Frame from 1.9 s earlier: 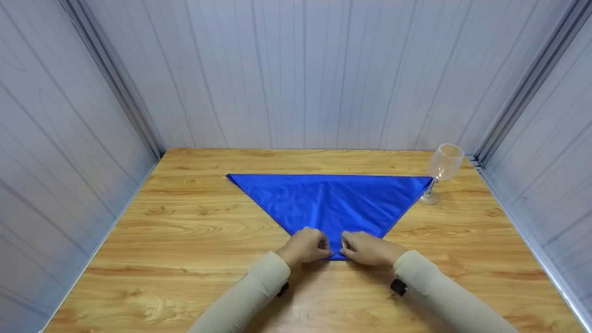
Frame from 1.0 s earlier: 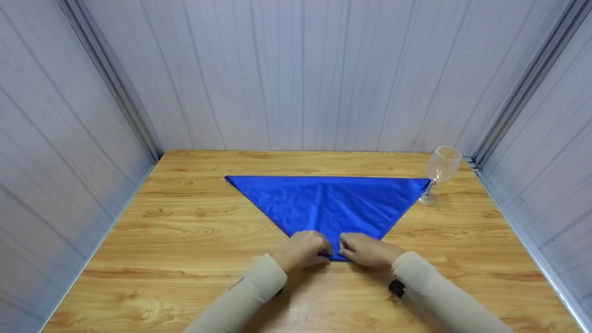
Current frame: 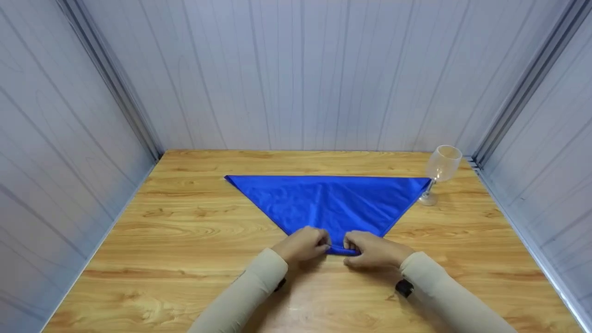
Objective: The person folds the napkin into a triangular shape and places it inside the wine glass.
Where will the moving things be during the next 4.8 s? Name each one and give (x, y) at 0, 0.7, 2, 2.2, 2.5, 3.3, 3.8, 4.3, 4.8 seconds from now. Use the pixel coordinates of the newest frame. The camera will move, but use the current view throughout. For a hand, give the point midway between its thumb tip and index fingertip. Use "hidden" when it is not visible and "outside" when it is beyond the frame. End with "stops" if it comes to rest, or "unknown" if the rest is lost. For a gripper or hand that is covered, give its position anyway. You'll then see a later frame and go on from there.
blue cloth napkin: (329, 207) (330, 207) (329, 212) (329, 214) (330, 217) stops
left hand: (326, 245) (324, 242) (324, 250) (324, 253) (323, 256) (321, 261) (319, 263) (320, 253) (320, 252)

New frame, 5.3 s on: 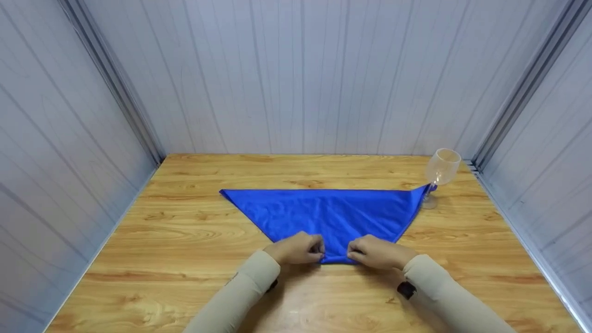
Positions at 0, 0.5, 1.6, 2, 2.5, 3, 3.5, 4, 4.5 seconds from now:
left hand: (319, 254) (318, 253) (318, 262) (316, 263) (318, 269) (315, 260) (317, 253) stops

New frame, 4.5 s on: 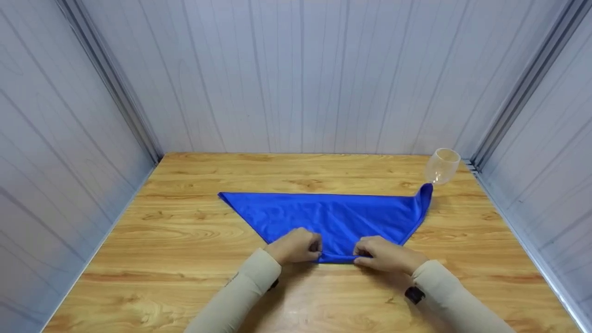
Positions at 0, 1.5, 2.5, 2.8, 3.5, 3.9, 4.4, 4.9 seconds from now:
left hand: (315, 251) (316, 257) (316, 265) (317, 265) (317, 253) (316, 247) stops

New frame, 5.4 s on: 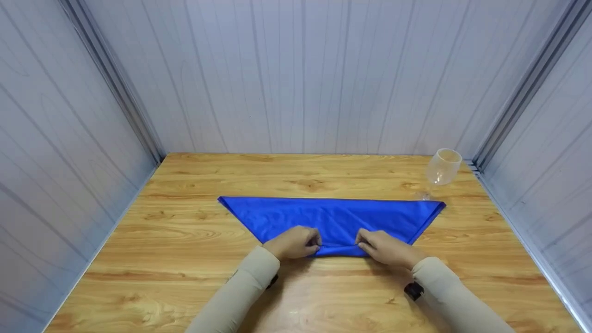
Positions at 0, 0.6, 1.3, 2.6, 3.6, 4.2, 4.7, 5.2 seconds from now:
left hand: (315, 244) (316, 245) (315, 251) (314, 260) (314, 243) stops
right hand: (355, 244) (354, 245) (357, 252) (357, 253) (358, 251) (357, 251) (359, 257) (357, 247)

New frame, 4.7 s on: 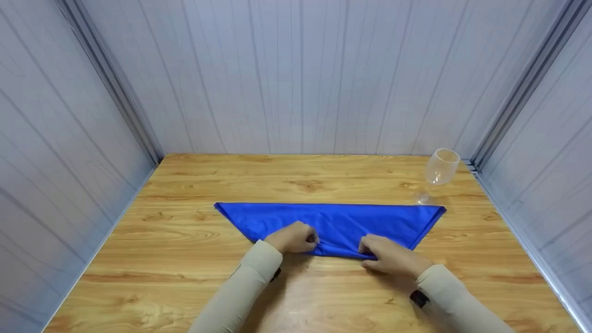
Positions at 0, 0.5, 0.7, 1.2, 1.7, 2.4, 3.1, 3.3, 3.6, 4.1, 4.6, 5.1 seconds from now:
left hand: (313, 243) (312, 243) (312, 243) (312, 243) (312, 244) (309, 256) (309, 263) (309, 266) (308, 260) (308, 253) (308, 248) (306, 248)
right hand: (358, 257) (357, 247) (356, 244) (355, 242) (355, 243) (359, 255) stops

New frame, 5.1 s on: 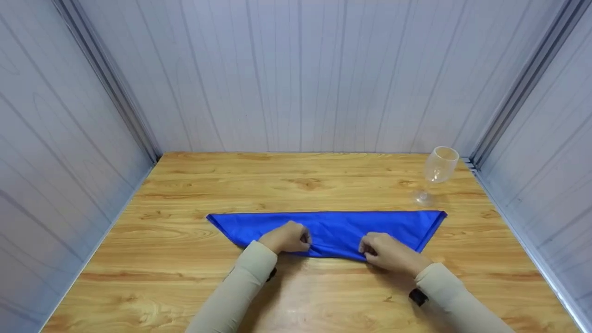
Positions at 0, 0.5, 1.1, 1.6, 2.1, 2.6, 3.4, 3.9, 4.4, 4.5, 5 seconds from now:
left hand: (304, 246) (305, 245) (304, 244) (303, 244) (302, 245) (301, 251) (303, 259) (298, 252) (303, 240) stops

